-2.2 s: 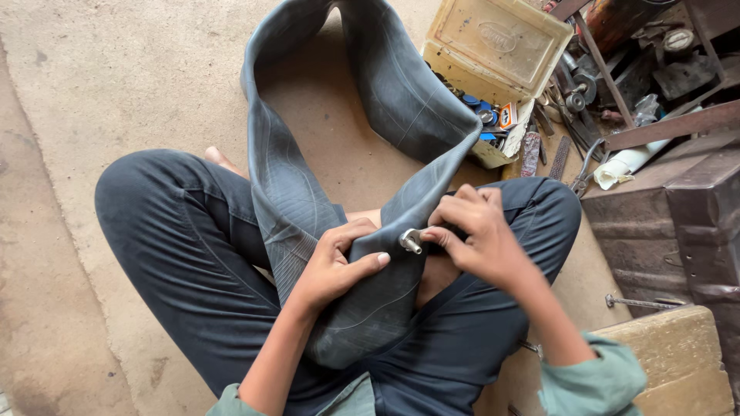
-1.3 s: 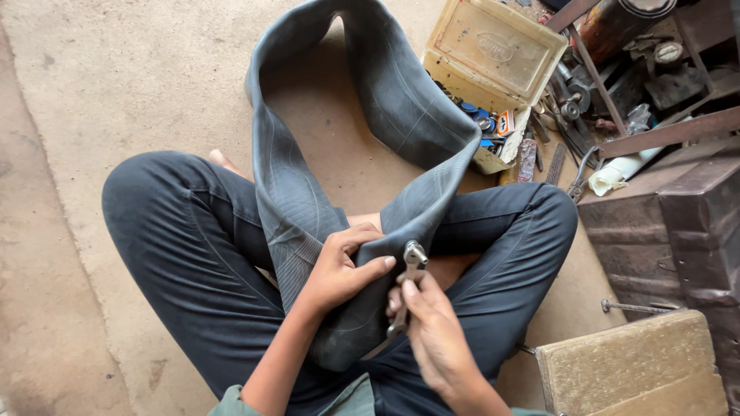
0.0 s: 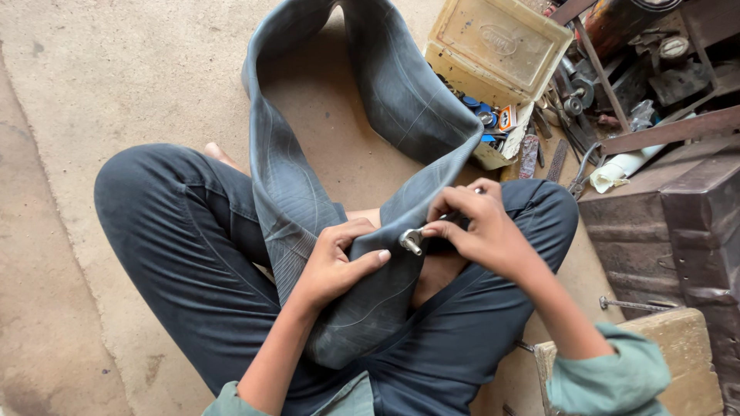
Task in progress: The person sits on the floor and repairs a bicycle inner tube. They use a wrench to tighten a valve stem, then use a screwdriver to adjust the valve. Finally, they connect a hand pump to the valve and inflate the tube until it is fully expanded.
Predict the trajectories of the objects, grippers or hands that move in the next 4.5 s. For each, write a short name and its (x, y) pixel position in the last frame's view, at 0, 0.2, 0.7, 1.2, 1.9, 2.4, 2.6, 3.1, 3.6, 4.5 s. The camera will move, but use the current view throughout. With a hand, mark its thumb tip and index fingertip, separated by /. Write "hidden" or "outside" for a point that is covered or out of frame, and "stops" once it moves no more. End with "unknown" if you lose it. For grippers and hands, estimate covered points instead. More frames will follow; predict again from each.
grey rubber inner tube: (399, 216) (399, 215) (401, 219) (397, 222) (395, 221) (395, 222) (393, 225) (387, 229) (396, 221) (397, 221)
small steel wrench: (445, 218) (442, 235) (400, 288) (449, 287) (458, 210) (439, 201) (427, 201) (416, 209) (435, 206) (473, 252)
right hand: (428, 232)/(437, 223) (425, 231)/(432, 232) (415, 262)/(399, 274) (444, 278)/(441, 282) (450, 227)/(448, 215) (429, 228)/(429, 216) (430, 228)/(418, 220) (418, 234)/(417, 231) (426, 231)/(424, 222) (455, 251)/(454, 248)

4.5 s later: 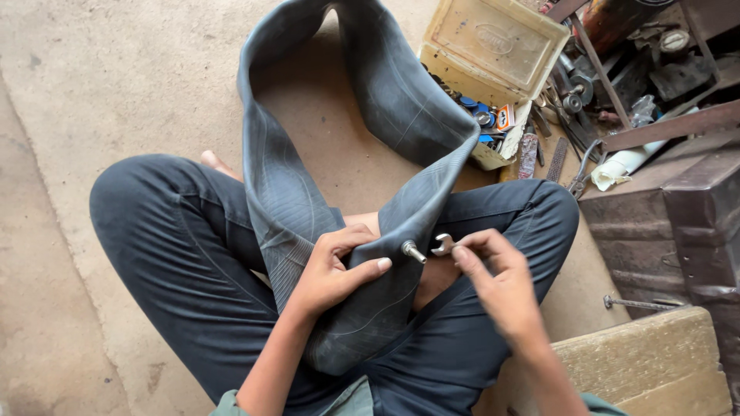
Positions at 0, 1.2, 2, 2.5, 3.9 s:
small steel wrench: (474, 252) (443, 226) (443, 282) (454, 239) (412, 248)
left hand: (384, 266)/(385, 254) (379, 261)/(379, 250) (383, 267)/(383, 254) (377, 266)/(386, 253) (372, 252)/(382, 228)
right hand: (456, 252)/(456, 249) (423, 247)/(439, 231) (444, 271)/(437, 272) (436, 250)/(447, 238) (394, 248)/(403, 247)

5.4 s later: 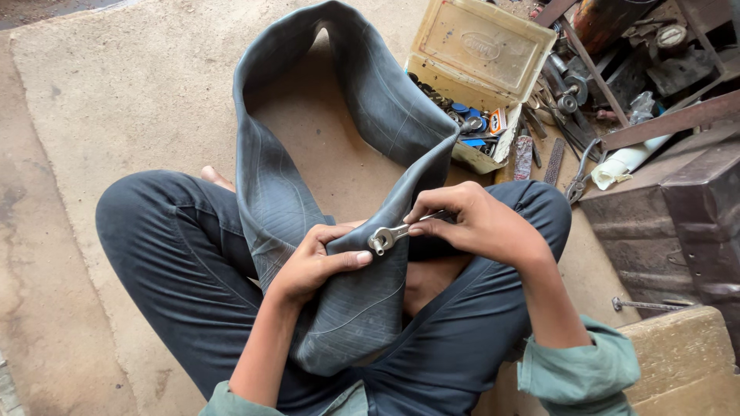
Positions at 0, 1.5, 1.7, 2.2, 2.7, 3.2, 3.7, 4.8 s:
small steel wrench: (417, 223) (368, 281) (357, 277) (390, 316) (447, 223) (416, 208) (407, 207) (449, 210)
left hand: (368, 261)/(382, 236) (363, 243)/(366, 235) (363, 242)/(364, 240) (368, 248)/(374, 229) (381, 269)/(385, 256) (381, 270)/(387, 254) (367, 253)/(373, 245) (387, 267)/(385, 254)
right hand: (416, 229)/(413, 221) (358, 297)/(370, 269) (345, 289)/(360, 267) (390, 335)/(391, 301) (426, 239)/(446, 225) (400, 246)/(408, 218) (386, 228)/(403, 215) (419, 243)/(439, 210)

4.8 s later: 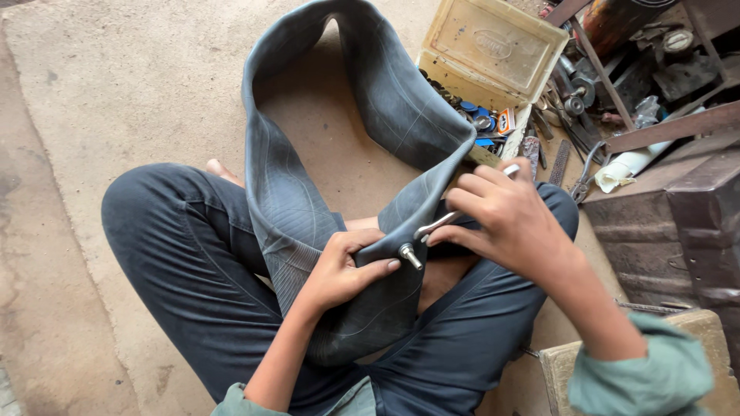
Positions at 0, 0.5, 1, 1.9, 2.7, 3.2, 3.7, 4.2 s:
grey rubber inner tube: (398, 224) (386, 226) (386, 209) (389, 228) (398, 218) (400, 221) (379, 242) (398, 220)
small steel wrench: (464, 208) (411, 211) (418, 232) (413, 199) (435, 250) (452, 202) (400, 210) (436, 210)
left hand: (397, 265)/(394, 251) (392, 266)/(393, 247) (375, 247)/(380, 227) (398, 259)/(393, 250) (394, 253)/(388, 245) (401, 259)/(399, 247) (395, 258)/(396, 244) (391, 253)/(390, 242)
right hand: (433, 241)/(453, 208) (409, 238)/(407, 231) (399, 226)/(406, 234) (410, 226)/(413, 218) (418, 244)/(419, 253) (428, 235)/(445, 211) (402, 234)/(405, 228) (420, 234)/(436, 220)

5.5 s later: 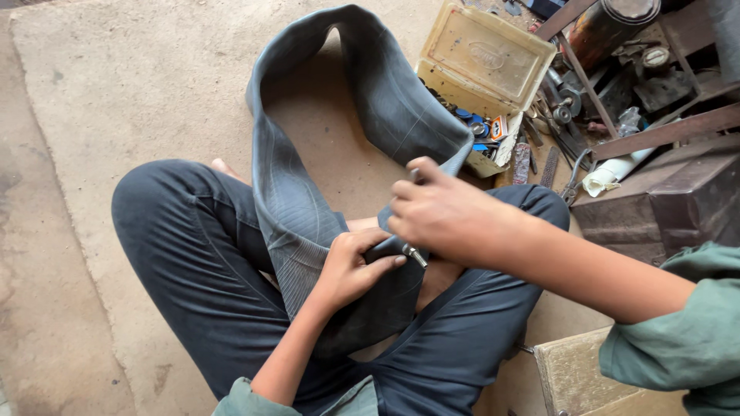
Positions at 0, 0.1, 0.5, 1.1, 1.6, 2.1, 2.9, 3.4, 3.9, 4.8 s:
grey rubber inner tube: (386, 228) (375, 247) (389, 227) (405, 223) (403, 226) (387, 237) (403, 227) (398, 229) (386, 241) (402, 229)
small steel wrench: (413, 211) (395, 216) (415, 212) (439, 263) (449, 214) (407, 215) (465, 239) (431, 219) (407, 219) (435, 220)
right hand: (414, 231)/(413, 227) (404, 240)/(409, 234) (411, 241)/(413, 233) (427, 248)/(422, 254) (432, 243)/(445, 227) (407, 237)/(406, 228) (445, 249)/(454, 245) (432, 241)/(426, 236) (414, 245)/(426, 242) (431, 247)/(440, 237)

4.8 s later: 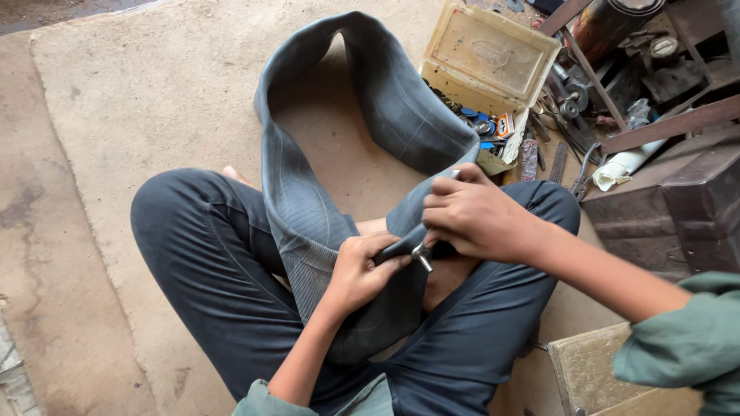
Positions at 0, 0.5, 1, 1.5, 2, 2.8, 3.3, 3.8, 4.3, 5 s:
small steel wrench: (437, 216) (455, 238) (439, 268) (426, 282) (496, 223) (418, 220) (409, 225) (404, 227) (453, 222) (448, 271)
left hand: (407, 259)/(407, 245) (405, 264)/(403, 255) (404, 260)/(401, 256) (408, 255)/(400, 250) (411, 271)/(406, 254) (425, 274)/(410, 262) (423, 270)/(403, 261) (417, 268)/(403, 260) (418, 264)/(401, 253) (413, 266)/(406, 250)
right hand: (434, 243)/(442, 233) (438, 245)/(443, 241) (431, 254)/(426, 259) (430, 263)/(419, 270) (471, 247)/(483, 231) (427, 248)/(413, 236) (427, 250)/(432, 240) (422, 251)/(429, 244) (436, 251)/(451, 235) (438, 255)/(435, 264)

